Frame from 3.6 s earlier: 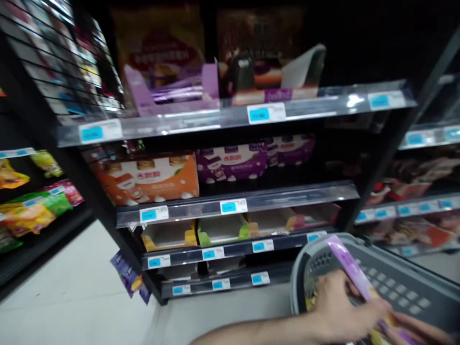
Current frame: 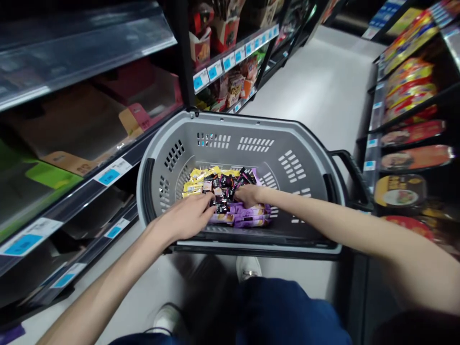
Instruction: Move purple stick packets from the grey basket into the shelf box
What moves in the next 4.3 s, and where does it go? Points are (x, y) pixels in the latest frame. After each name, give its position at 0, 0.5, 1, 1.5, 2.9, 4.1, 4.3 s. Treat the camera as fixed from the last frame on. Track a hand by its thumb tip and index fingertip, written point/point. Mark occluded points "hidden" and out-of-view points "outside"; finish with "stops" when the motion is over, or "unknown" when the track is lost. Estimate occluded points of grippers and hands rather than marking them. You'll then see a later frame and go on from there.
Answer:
purple stick packet: hidden (225, 199) (211, 198) (216, 175) (219, 176) (220, 180) (221, 180)
purple stick packet: hidden (250, 180) (227, 167) (240, 162) (243, 159) (245, 157) (248, 155)
left hand: (217, 207)/(214, 208) (218, 208)/(212, 211) (212, 201)/(211, 192) (210, 195)/(215, 188) (210, 207)/(218, 190) (211, 216)/(219, 192) (211, 215)/(219, 190)
right hand: (245, 205)/(240, 203) (246, 203)/(239, 199) (226, 179)/(232, 179) (219, 167)/(222, 167) (225, 157)/(233, 177) (224, 159)/(236, 173) (225, 158)/(233, 168)

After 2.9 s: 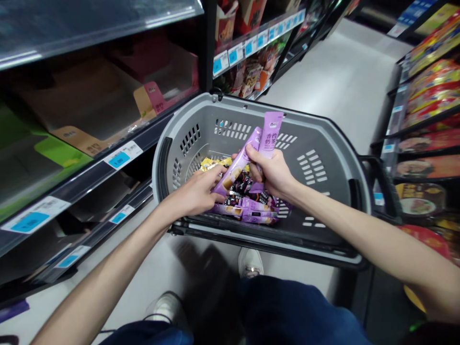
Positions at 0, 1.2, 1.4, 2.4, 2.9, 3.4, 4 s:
purple stick packet: (237, 166) (237, 171) (238, 171) (236, 166) (236, 157) (233, 154) (233, 160)
purple stick packet: (267, 149) (268, 147) (272, 145) (263, 150) (267, 144) (256, 153) (256, 153)
left hand: (224, 199)/(233, 182) (224, 208)/(233, 184) (224, 207)/(233, 182) (226, 195)/(226, 182) (225, 183)/(224, 179) (230, 175)/(223, 182) (232, 185)/(223, 186)
right hand: (247, 146)/(252, 168) (245, 148)/(255, 164) (245, 148)/(251, 159) (245, 145)/(243, 156) (253, 135)/(251, 148) (239, 157)/(239, 158) (238, 162)/(244, 162)

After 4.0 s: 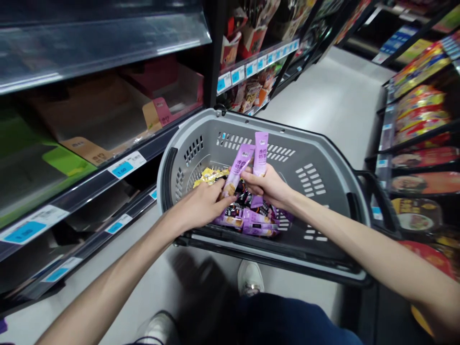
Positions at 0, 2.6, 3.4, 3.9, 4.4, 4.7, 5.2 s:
purple stick packet: (236, 172) hidden (206, 158) (204, 157) (228, 163) (237, 173) (236, 176)
purple stick packet: (259, 167) hidden (248, 199) (247, 199) (273, 162) (283, 158) (279, 158)

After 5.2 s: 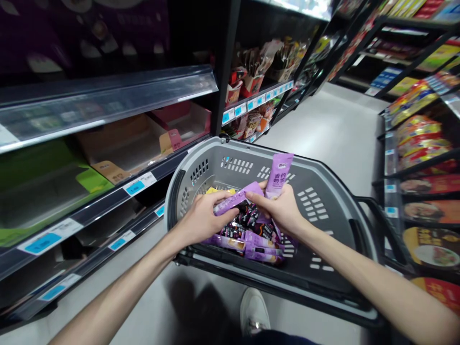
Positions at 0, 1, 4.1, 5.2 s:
purple stick packet: (276, 184) (266, 187) hidden (250, 204)
left hand: (238, 209)/(240, 203) (231, 213)/(235, 210) (213, 236)/(218, 215) (238, 224)/(235, 229)
right hand: (247, 196)/(250, 194) (241, 204)/(249, 205) unknown

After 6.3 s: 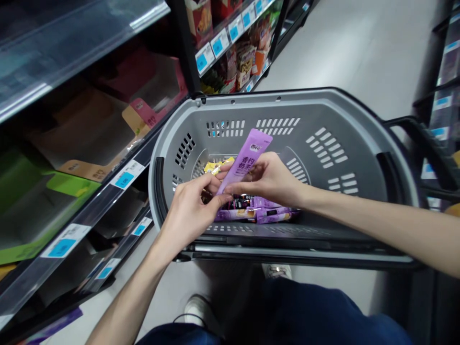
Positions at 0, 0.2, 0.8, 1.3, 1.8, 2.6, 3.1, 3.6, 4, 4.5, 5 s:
purple stick packet: (240, 168) (242, 168) (243, 173) (240, 166) (241, 153) (232, 158) (223, 177) (221, 190) (215, 192) (204, 182) (199, 173)
left hand: (230, 195)/(224, 196) (231, 195)/(223, 194) (225, 197)/(214, 182) (228, 191)/(219, 173) (224, 181)/(210, 164) (219, 182)/(224, 183) (218, 182)/(225, 181) (217, 179)/(220, 180) (209, 174)/(211, 175) (191, 165)/(192, 165) (191, 164)/(184, 158)
right hand: (231, 192)/(221, 171) (230, 192)/(223, 177) (232, 210)/(221, 180) (227, 199)/(220, 187) (229, 183)/(224, 172) (230, 171)/(230, 170) (222, 196)/(228, 192) (223, 188)/(235, 192) (220, 202)/(227, 200) (219, 217)/(220, 212) (218, 214)/(223, 206)

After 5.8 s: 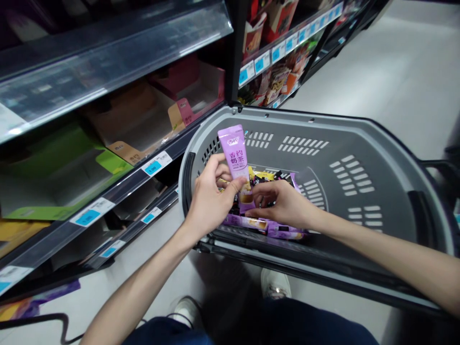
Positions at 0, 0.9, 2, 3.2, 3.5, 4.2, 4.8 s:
purple stick packet: (238, 167) (242, 156) (238, 152) (270, 177) (271, 178) (275, 170) (272, 170)
left hand: (246, 178)/(238, 161) (249, 194)/(244, 183) (243, 172)/(237, 158) (246, 185)/(256, 175) (248, 184)/(252, 172) (249, 178)/(240, 166) (250, 178)/(246, 170)
right hand: (246, 214)/(247, 206) (250, 214)/(240, 192) (254, 194)/(250, 181) (254, 184)/(246, 187) (253, 190)/(246, 185) (263, 177)/(257, 176) (260, 179)/(254, 179)

